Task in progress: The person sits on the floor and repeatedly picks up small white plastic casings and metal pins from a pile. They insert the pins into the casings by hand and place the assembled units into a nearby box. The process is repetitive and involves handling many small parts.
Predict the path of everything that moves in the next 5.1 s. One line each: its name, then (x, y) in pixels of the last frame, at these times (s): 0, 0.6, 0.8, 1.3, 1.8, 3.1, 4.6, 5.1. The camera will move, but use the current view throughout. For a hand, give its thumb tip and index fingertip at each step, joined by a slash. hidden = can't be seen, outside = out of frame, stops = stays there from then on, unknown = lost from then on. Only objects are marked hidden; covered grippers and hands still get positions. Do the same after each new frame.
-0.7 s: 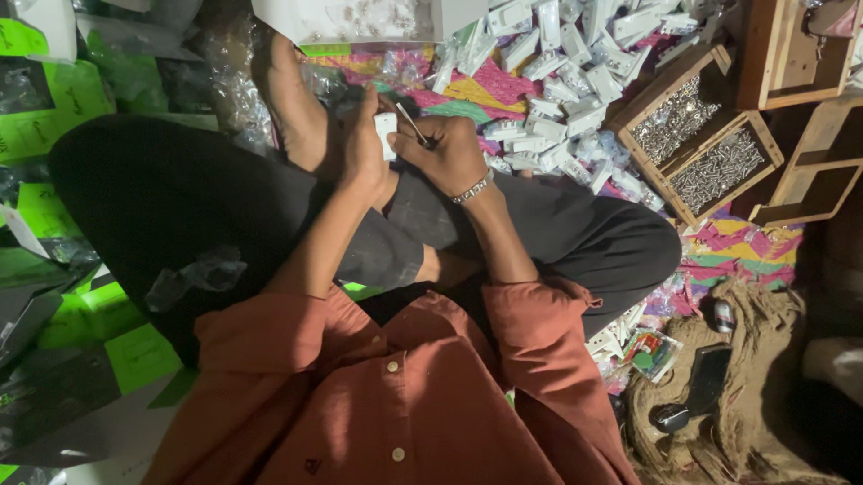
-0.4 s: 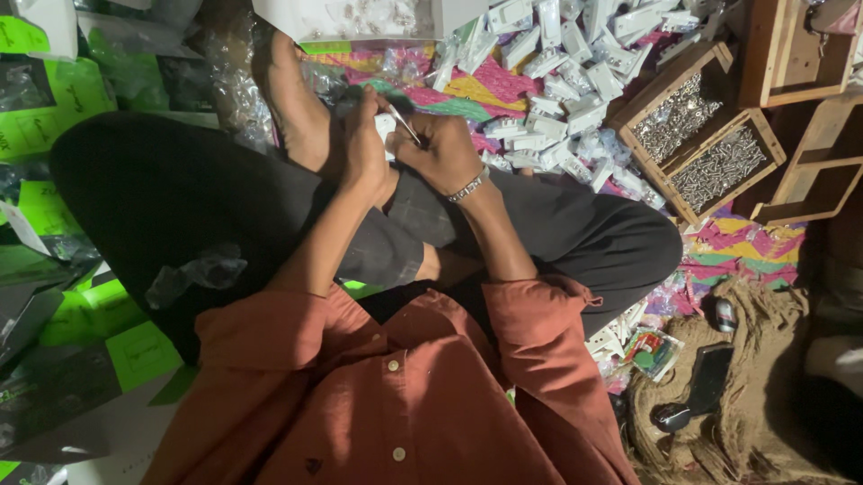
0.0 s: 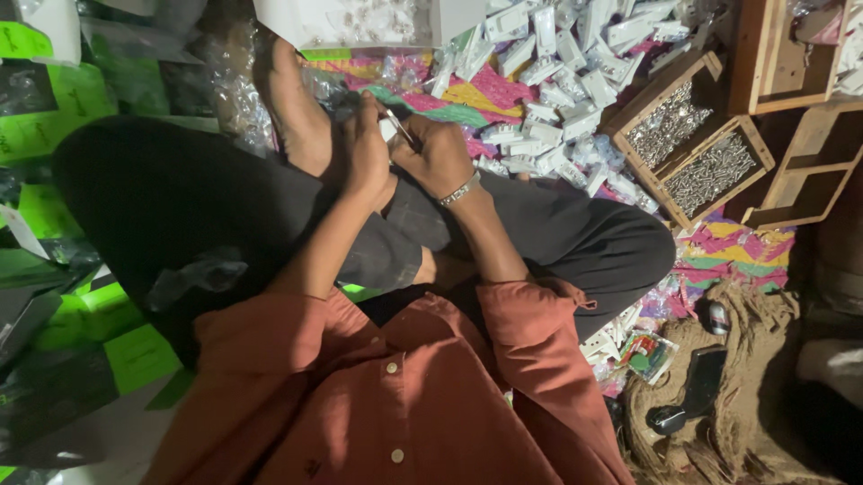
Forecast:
small white plastic casing: (387, 129) (379, 133) (398, 95) (399, 95) (375, 98) (423, 105) (399, 98) (425, 116)
thin metal screwdriver: (401, 128) (406, 118) (418, 99) (422, 96) hidden (456, 89) hidden (456, 79)
left hand: (364, 92)/(384, 116) (356, 85)/(379, 101) (393, 96)/(396, 102) (397, 98)/(401, 78) (371, 88)/(389, 78) (414, 96)/(429, 94) (398, 102)/(400, 90) (407, 101)/(417, 100)
right hand: (399, 143)/(407, 142) (397, 131)/(400, 128) (412, 113)/(416, 105) (402, 100)/(410, 111) (465, 64)/(460, 76) (437, 90)/(432, 99) (418, 100)/(423, 103) (439, 84)/(437, 99)

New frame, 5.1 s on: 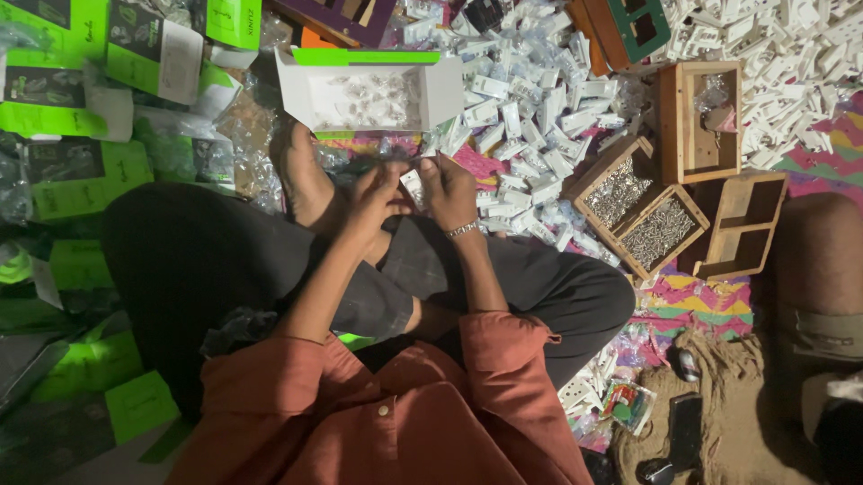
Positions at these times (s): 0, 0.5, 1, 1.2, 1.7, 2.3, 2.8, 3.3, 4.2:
small white plastic casing: (413, 187) (411, 184) (374, 167) (384, 172) (389, 188) (386, 195) (383, 208) (390, 193) (378, 215)
thin metal screwdriver: (440, 158) (442, 155) (429, 164) (423, 164) (407, 171) (398, 178) (410, 186) (422, 193) hidden
left hand: (397, 175)/(406, 174) (401, 179)/(401, 176) (349, 165)/(345, 157) (373, 160)/(373, 153) (381, 169)/(384, 167) (381, 168)/(382, 171) (380, 183)/(383, 184) (385, 178)/(390, 177) (367, 177)/(378, 199)
right hand: (425, 162)/(424, 174) (438, 156)/(433, 177) (456, 156)/(447, 154) (413, 182)/(415, 153) (398, 191)/(400, 195) (401, 201)/(405, 190) (410, 233)/(404, 217) (413, 190)/(415, 188) (387, 219)/(386, 219)

